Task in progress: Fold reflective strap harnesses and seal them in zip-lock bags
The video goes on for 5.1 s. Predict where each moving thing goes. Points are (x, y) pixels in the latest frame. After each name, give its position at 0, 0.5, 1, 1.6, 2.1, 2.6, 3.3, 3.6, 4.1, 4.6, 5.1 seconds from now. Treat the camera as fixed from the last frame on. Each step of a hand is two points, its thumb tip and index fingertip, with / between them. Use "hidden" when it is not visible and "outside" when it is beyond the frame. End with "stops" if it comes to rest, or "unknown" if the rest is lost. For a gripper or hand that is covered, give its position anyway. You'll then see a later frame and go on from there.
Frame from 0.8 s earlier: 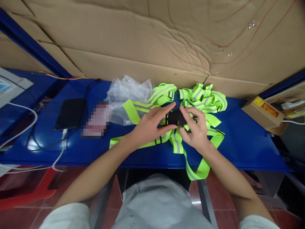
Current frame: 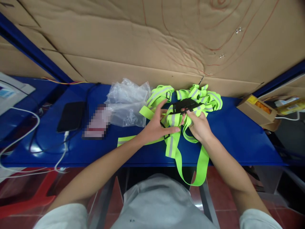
neon reflective strap harness with black buckle: (177, 124) (171, 127) (170, 128) (170, 125) (168, 127) (166, 124) (165, 127) (159, 128) (169, 122) (168, 126) (172, 130)
right hand: (185, 110)/(181, 114) (178, 127)/(169, 112) (173, 123)/(168, 108) (171, 123)/(172, 121) (171, 118)/(168, 117) (173, 117)/(178, 99) (177, 115)/(179, 105) (167, 122)/(164, 107) (176, 99)/(184, 109) (175, 110)/(176, 111) (174, 113)/(172, 114)

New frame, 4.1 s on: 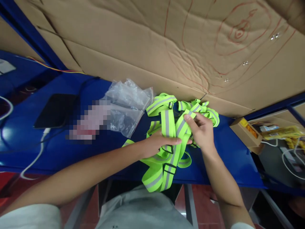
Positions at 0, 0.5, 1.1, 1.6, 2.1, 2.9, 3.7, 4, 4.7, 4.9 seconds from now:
neon reflective strap harness with black buckle: (173, 137) (169, 140) (173, 146) (176, 145) (174, 146) (174, 144) (201, 115) (193, 123) (186, 125) (182, 125)
left hand: (186, 143)/(188, 135) (181, 153)/(180, 152) (181, 167)/(182, 162) (179, 163)/(185, 157) (183, 158)/(183, 151) (179, 154)/(176, 150) (203, 140)/(200, 128) (200, 134)/(196, 127) (199, 120)/(195, 104) (197, 119)/(190, 110)
right hand: (184, 116)/(188, 125) (178, 124)/(178, 124) (177, 128)/(174, 127) (190, 122)/(191, 120) (182, 125)/(177, 126) (182, 131)/(173, 133) (213, 101)/(210, 100) (205, 101)/(198, 94) (217, 101)/(207, 92) (240, 96)/(218, 86)

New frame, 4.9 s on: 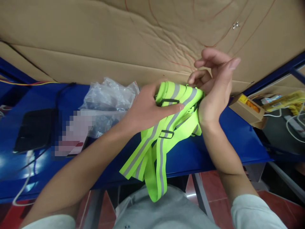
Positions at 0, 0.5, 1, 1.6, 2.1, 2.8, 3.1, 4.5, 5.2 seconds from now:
neon reflective strap harness with black buckle: (169, 118) (159, 106) (163, 105) (170, 101) (163, 97) (172, 116) (169, 113) (170, 111) (165, 104)
left hand: (184, 107)/(175, 98) (167, 82)/(152, 68) (174, 87)/(166, 77) (183, 93)/(180, 92) (179, 104)/(176, 91) (192, 131)/(190, 130) (185, 124)/(183, 128) (179, 123)/(174, 124) (177, 116)/(177, 116)
right hand: (230, 65)/(200, 59) (182, 81)/(180, 81) (171, 99)/(176, 71) (182, 99)/(187, 64) (172, 98)/(173, 63) (166, 96)/(172, 90) (163, 116)/(159, 102) (172, 92)/(170, 92) (159, 100)/(162, 86)

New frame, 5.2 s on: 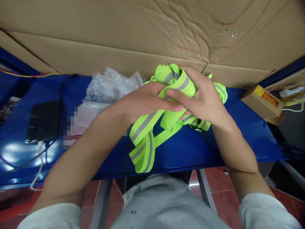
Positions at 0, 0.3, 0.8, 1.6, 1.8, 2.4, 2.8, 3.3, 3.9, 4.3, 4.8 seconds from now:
neon reflective strap harness with black buckle: (172, 95) (169, 94) (188, 87) (175, 102) (194, 79) (197, 88) (226, 67) (218, 68) (237, 57) (204, 67) (202, 80)
left hand: (185, 110)/(185, 109) (183, 111)/(181, 106) (188, 116)/(189, 105) (188, 111)/(189, 102) (193, 121)/(195, 115) (188, 123)/(190, 112) (182, 130)/(181, 115) (178, 102)/(175, 92) (175, 87)/(182, 87) (157, 62)/(171, 69) (182, 120)/(189, 77)
right hand: (165, 91)/(168, 74) (167, 97)/(164, 72) (195, 65)/(190, 64) (177, 89)/(172, 72) (194, 73)/(190, 60) (207, 59)/(191, 73) (257, 27)/(238, 30) (260, 28)/(230, 30) (287, 13)/(265, 13) (245, 38)/(225, 40) (210, 72)/(200, 64)

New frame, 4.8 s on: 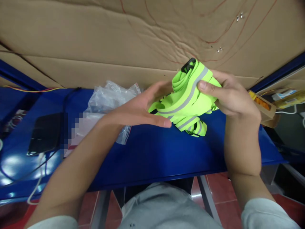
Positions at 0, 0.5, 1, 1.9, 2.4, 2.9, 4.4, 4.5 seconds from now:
neon reflective strap harness with black buckle: (191, 92) (180, 103) (171, 102) (175, 100) (163, 97) (172, 112) (184, 118) (185, 118)
clear zip-lock bag: (107, 118) (107, 118) (107, 118) (107, 118) (107, 118) (107, 118) (117, 114) (119, 113)
pile of clear zip-lock bags: (112, 97) (112, 97) (112, 97) (112, 97) (112, 97) (112, 97) (116, 94) (118, 94)
left hand: (175, 128)/(181, 89) (183, 127)/(182, 110) (184, 121)/(180, 108) (180, 128)/(170, 73) (179, 108)/(157, 81) (145, 109)/(144, 96) (118, 124)/(123, 109) (124, 121)/(128, 109)
right hand: (196, 86)/(188, 78) (179, 88)/(179, 85) (163, 112)/(166, 81) (174, 82)/(165, 91) (176, 80)/(160, 85) (167, 108)/(169, 102) (177, 124)/(184, 107) (178, 124)/(188, 109)

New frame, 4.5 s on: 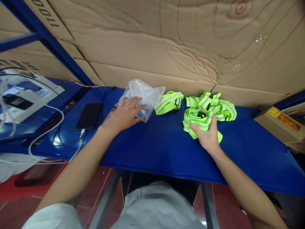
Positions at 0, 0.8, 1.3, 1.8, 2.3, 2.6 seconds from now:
neon reflective strap harness with black buckle: (197, 121) (184, 131) (195, 128) (185, 137) (184, 144) (180, 141)
clear zip-lock bag: (142, 108) (153, 133) (159, 133) (157, 129) (155, 135) (153, 134)
pile of clear zip-lock bags: (144, 93) (147, 100) stops
left hand: (143, 116)/(148, 107) (164, 145)/(170, 119) (172, 148)/(179, 121) (175, 148)/(181, 120) (175, 152)/(183, 124) (173, 155)/(185, 127)
right hand: (190, 125)/(201, 113) (179, 134)/(182, 125) (193, 126)/(196, 118) (183, 136)/(183, 131) (181, 142)/(177, 135) (179, 139)/(178, 131)

